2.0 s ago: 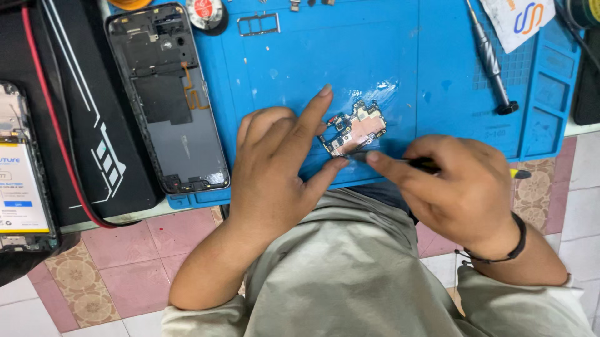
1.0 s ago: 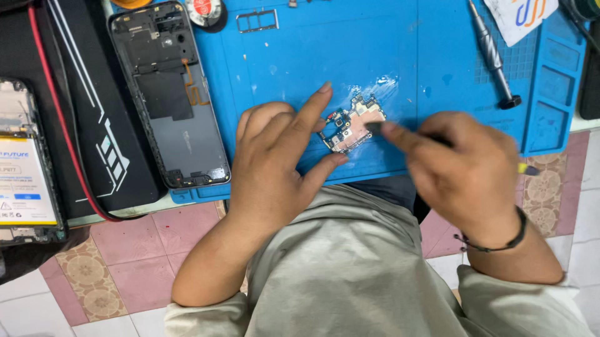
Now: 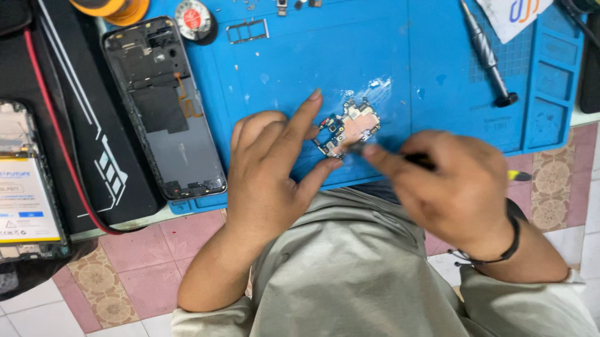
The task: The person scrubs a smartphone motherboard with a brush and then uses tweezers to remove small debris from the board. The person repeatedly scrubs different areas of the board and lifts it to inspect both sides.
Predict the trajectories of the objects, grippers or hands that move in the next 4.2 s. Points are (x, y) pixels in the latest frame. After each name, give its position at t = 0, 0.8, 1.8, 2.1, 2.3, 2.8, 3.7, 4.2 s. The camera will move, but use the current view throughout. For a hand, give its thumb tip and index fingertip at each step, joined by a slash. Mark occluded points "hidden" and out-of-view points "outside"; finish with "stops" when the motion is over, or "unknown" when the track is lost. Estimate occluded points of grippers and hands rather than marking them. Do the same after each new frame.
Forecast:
smartphone motherboard with copper shield: (349, 130) (349, 130) (348, 125) (347, 126) (348, 124) (351, 127) (347, 124) (338, 122)
black and yellow brush tool: (436, 163) (461, 147) (433, 158) (427, 163) (428, 164) (449, 153) (421, 174) hidden
left hand: (338, 167)/(318, 94) (337, 167)/(320, 96) (338, 163)/(319, 95) (337, 165)/(319, 97) (336, 164)/(320, 97) (330, 162)/(322, 103) (325, 157)/(321, 100) (322, 156)/(319, 105)
right hand: (400, 164)/(373, 149) (409, 132)/(394, 116) (399, 150)/(381, 140) (393, 166)/(372, 154) (401, 156)/(377, 141) (404, 156)/(388, 141) (391, 177)/(358, 170) outside

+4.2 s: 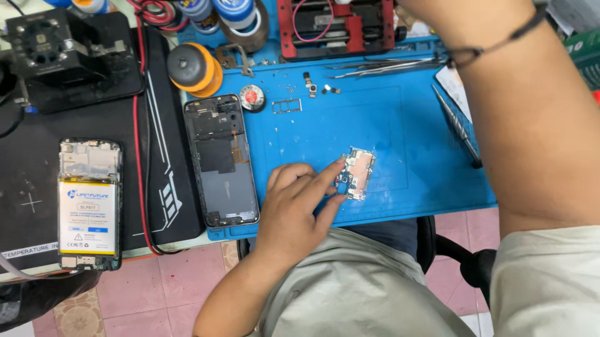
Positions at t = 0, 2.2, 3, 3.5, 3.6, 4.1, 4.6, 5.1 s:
black and yellow brush tool: hidden hidden (428, 212) (429, 187) (431, 203) (426, 188) (424, 191) (423, 196)
left hand: (342, 200)/(343, 161) (348, 204)/(346, 169) (344, 194)/(349, 160) (345, 195)/(341, 148) (344, 197)/(338, 146) (345, 197)/(343, 147) stops
right hand: (409, 16)/(405, 13) (402, 51)/(393, 28) (388, 212)/(370, 207) (394, 198)/(379, 190) (390, 206)/(374, 199) (395, 199)/(376, 193) (387, 189)/(369, 188) (395, 196)/(375, 196)

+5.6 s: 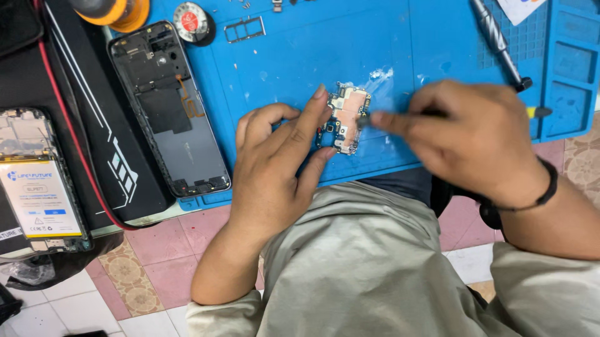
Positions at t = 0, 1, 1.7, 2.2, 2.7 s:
black and yellow brush tool: (452, 116) (483, 97) (474, 92) (480, 87) (485, 93)
left hand: (333, 153)/(322, 90) (336, 156)/(324, 95) (336, 153)/(320, 94) (338, 153)/(319, 95) (343, 161)/(316, 95)
right hand: (386, 129)/(373, 130) (400, 121)/(390, 118) (438, 97)/(433, 84) (450, 94)/(444, 70) (461, 93)/(454, 65)

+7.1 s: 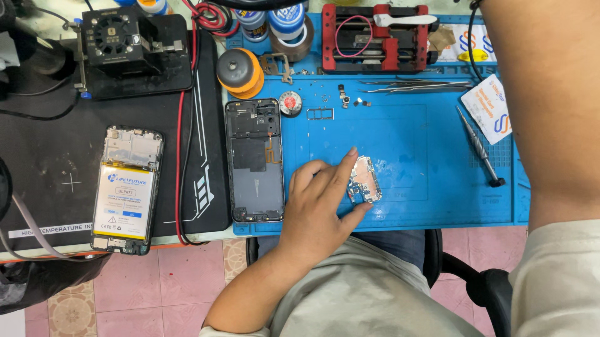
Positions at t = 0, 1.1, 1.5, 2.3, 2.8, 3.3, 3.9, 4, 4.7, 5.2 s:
black and yellow brush tool: hidden hidden (440, 173) (443, 165) (441, 167) (439, 179) (436, 182) (435, 186) (435, 192) (433, 191)

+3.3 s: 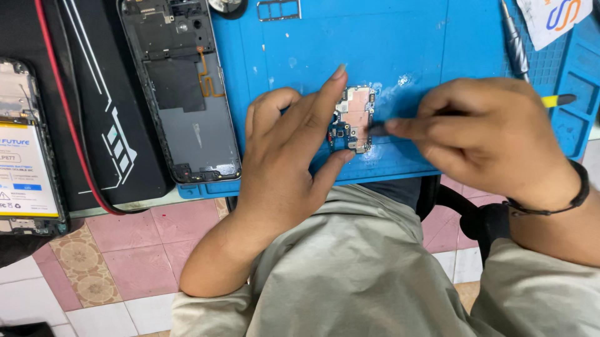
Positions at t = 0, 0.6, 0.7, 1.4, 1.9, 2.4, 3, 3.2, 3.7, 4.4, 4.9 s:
black and yellow brush tool: (472, 114) (466, 118) (464, 126) (461, 134) (458, 133) (460, 126) (465, 120) (469, 130) (457, 128) stops
left hand: (350, 155)/(340, 76) (351, 154)/(338, 83) (351, 154)/(339, 83) (353, 154)/(344, 85) stops
right hand: (413, 146)/(395, 141) (417, 146)/(396, 139) (415, 144)/(396, 137) (408, 146)/(390, 140) (412, 147)/(392, 140) (413, 145)/(393, 137) (410, 140)/(401, 130) (399, 144)/(395, 136) (400, 145)/(394, 136) (399, 142)/(392, 135) (393, 147)/(395, 142)

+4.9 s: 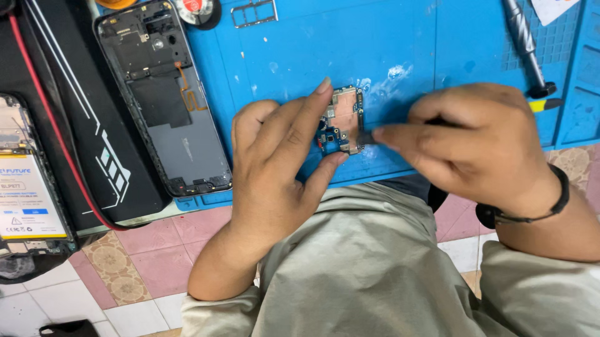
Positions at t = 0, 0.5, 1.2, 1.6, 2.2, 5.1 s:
black and yellow brush tool: (459, 121) (466, 140) (467, 127) (473, 131) (480, 111) hidden
left hand: (343, 157)/(326, 91) (345, 156)/(326, 94) (345, 157)/(327, 93) (346, 157)/(328, 92) (347, 158)/(330, 91) (343, 170)/(324, 86)
right hand: (388, 146)/(388, 141) (390, 159)/(392, 155) (394, 145)/(406, 145) (393, 139)/(410, 143) (393, 135)/(403, 138) unknown

